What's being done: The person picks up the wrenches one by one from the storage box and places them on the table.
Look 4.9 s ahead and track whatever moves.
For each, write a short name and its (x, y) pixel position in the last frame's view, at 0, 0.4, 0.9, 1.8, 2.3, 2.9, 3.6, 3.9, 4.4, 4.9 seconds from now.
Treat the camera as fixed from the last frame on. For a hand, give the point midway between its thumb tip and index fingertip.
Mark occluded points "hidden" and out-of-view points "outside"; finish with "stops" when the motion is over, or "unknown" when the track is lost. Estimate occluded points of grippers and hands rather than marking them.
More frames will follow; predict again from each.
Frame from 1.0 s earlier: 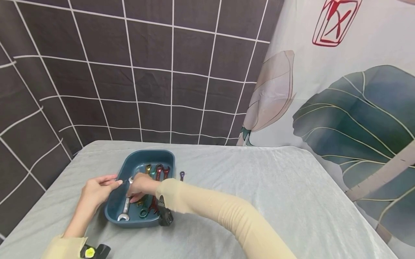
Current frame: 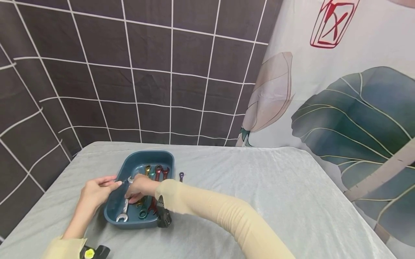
silver open-end wrench: (126, 200) (127, 200) (127, 199) (127, 199) (128, 198) (131, 198) (132, 196) (133, 196) (136, 194) (140, 191)
right hand: (129, 198) (129, 198) (129, 198) (130, 194) (131, 195) (131, 198) (132, 196) (133, 196) (135, 192) (140, 187)

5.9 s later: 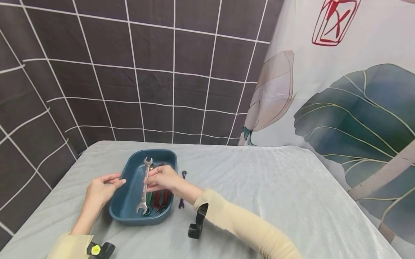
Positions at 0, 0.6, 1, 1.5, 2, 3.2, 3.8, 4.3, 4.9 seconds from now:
silver open-end wrench: (145, 186) (152, 184) (159, 182) (164, 182) (169, 182) (178, 183) (182, 184) (185, 186) (187, 188)
right hand: (147, 182) (153, 179) (160, 178) (166, 177) (171, 177) (180, 179) (185, 180) (187, 182) (189, 184)

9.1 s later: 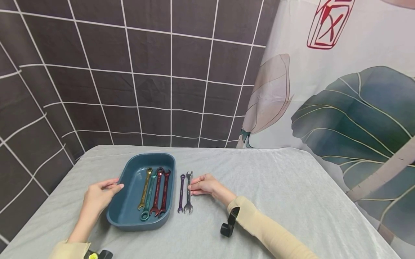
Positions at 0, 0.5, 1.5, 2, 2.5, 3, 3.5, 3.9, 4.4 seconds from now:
right hand: (191, 187) (192, 188) (193, 187) (192, 187) (190, 185) (191, 181) (188, 180) (186, 180) (181, 180)

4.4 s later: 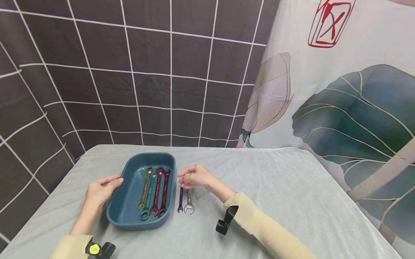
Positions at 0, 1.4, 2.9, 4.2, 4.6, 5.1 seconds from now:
right hand: (181, 180) (163, 179) (151, 180) (146, 179) stops

